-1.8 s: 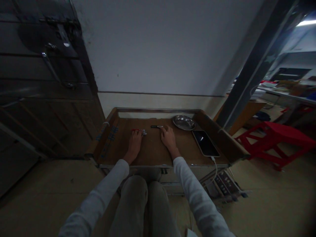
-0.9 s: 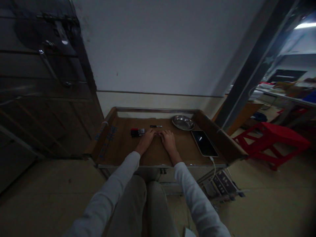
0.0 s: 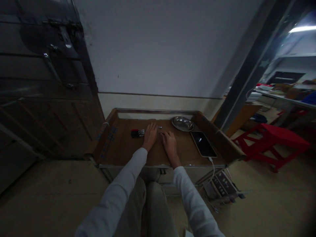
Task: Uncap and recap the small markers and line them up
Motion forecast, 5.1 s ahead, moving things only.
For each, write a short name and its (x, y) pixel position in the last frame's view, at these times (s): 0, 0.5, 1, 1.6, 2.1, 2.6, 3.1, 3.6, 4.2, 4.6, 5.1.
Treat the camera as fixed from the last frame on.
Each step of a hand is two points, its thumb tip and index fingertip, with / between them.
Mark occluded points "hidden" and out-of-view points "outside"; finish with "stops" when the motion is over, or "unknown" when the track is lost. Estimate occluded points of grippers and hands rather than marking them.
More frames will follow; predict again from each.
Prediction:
small black marker: (157, 128) (153, 135) (149, 134) (138, 139) (138, 138) (141, 138) (147, 136) (162, 128) (154, 132) stops
left hand: (156, 131)/(159, 126) (153, 138)/(154, 135) (149, 135)/(151, 133) (150, 142)/(154, 142) (152, 143)/(155, 144) (140, 139)/(139, 135) (146, 138)/(146, 137) (161, 127)/(163, 123) (150, 132)/(152, 132) (152, 136)/(155, 134) (153, 133)/(153, 132)
right hand: (162, 134)/(161, 133) (163, 136)/(161, 134) (155, 141)/(157, 127) (162, 141)/(160, 136) (162, 141)/(161, 136) (162, 140)/(161, 137) (155, 131)/(152, 131) (162, 129)/(160, 129) (157, 133)/(155, 125) (158, 138)/(159, 133) (160, 133)/(159, 133)

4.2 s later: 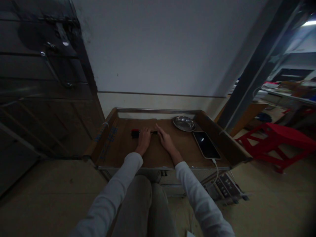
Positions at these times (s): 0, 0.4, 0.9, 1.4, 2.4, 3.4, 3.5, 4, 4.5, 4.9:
small black marker: (137, 136) (137, 136) (137, 136) (140, 138) (154, 132) stops
small black marker: (137, 134) (137, 134) (137, 134) (137, 134) (137, 134) (137, 134) (137, 134) (140, 134) (149, 139) (157, 133)
left hand: (151, 132)/(153, 132) (153, 137)/(156, 134) (154, 133)/(154, 132) (138, 140)/(138, 138) (150, 129)/(149, 126) (154, 138)/(155, 138) (153, 137)/(154, 137) (138, 135)/(138, 132) (144, 140)/(145, 138) (155, 130)/(153, 124)
right hand: (158, 134)/(156, 125) (159, 139)/(160, 133) (161, 134)/(160, 133) (161, 134)/(158, 134) (163, 133)/(162, 131) (160, 138)/(159, 137) (161, 137)/(159, 136) (160, 139)/(157, 137) (159, 134)/(155, 133) (162, 134)/(159, 134)

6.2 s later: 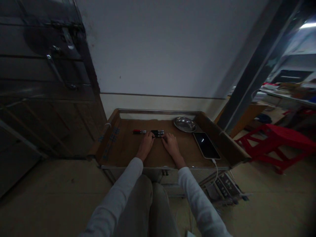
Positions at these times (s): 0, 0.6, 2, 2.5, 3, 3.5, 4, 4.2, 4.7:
small black marker: (140, 133) (141, 134) (156, 140) (158, 138) stops
small red marker: (140, 131) (140, 131) (140, 131) (140, 131) (140, 131) (155, 136) (154, 136) (157, 139) (158, 141)
left hand: (154, 138)/(155, 138) (137, 136)/(137, 134) (154, 139)/(155, 138) (154, 140)/(155, 139) (138, 133)/(138, 129) (154, 136)/(154, 131) (148, 132)/(147, 129) (153, 140)/(151, 139) (155, 143)/(156, 141)
right hand: (163, 138)/(162, 138) (159, 140)/(155, 139) (158, 144)/(154, 142) (163, 140)/(161, 140) (158, 142)/(155, 141) (161, 134)/(159, 133) (164, 138)/(162, 136) (162, 138)/(162, 135) (160, 144)/(160, 141)

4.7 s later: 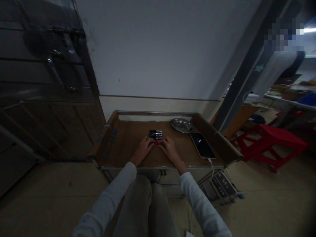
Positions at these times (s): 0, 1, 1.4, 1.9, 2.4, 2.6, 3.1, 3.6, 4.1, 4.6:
small red marker: (156, 142) (156, 141) (156, 141) (156, 141) (156, 141) (156, 140) (156, 140) (156, 139) (155, 139) (143, 133)
left hand: (153, 144)/(154, 142) (143, 136)/(144, 132) (143, 137)/(144, 132) (144, 138)/(146, 135) (153, 144)/(153, 144) (153, 140)/(153, 140) (153, 140)/(155, 139) (156, 143)/(156, 139) (154, 140)/(154, 138) (144, 135)/(144, 134)
right hand: (159, 145)/(158, 142) (167, 139)/(166, 134) (167, 140)/(165, 134) (167, 140)/(165, 136) (161, 143)/(160, 142) (160, 141)/(160, 140) (160, 139)/(157, 138) stops

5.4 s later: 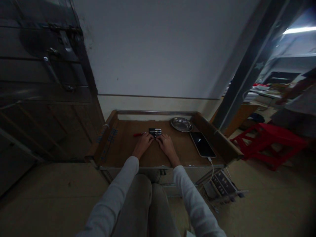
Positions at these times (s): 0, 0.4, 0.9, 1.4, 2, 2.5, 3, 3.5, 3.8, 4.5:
small black marker: (155, 136) (156, 136) (155, 137) (149, 145) (153, 141) (148, 137) (143, 134) (139, 134) stops
left hand: (153, 140)/(154, 139) (154, 139)/(156, 137) (155, 139)/(156, 138) (148, 137)/(150, 137) (150, 143)/(151, 143) (144, 135)/(145, 134) (142, 134)/(144, 132) (151, 137)/(153, 135) (153, 136)/(155, 136) (155, 137)/(157, 132)
right hand: (158, 140)/(157, 139) (158, 139)/(157, 138) (162, 137)/(161, 137) (156, 142)/(153, 132) (157, 142)/(152, 139) (161, 138)/(158, 133) (162, 139)/(159, 135) stops

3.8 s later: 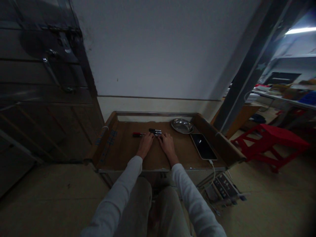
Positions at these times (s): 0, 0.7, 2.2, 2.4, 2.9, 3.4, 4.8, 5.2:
small black marker: (156, 132) (156, 132) (156, 132) (156, 132) (156, 132) (157, 133) (141, 138) (138, 139)
small black marker: (156, 134) (156, 135) (138, 137) stops
left hand: (153, 137)/(155, 138) (156, 139)/(158, 134) (154, 138)/(154, 137) (153, 137)/(154, 137) (153, 137)/(156, 136) (155, 138)/(158, 133) (141, 140)/(142, 138) (148, 139)/(149, 136)
right hand: (160, 138)/(159, 137) (162, 137)/(161, 136) (161, 137)/(161, 134) (162, 137)/(161, 136) (159, 138)/(157, 138) (163, 136)/(160, 136) (157, 136)/(154, 131) (160, 136)/(157, 133)

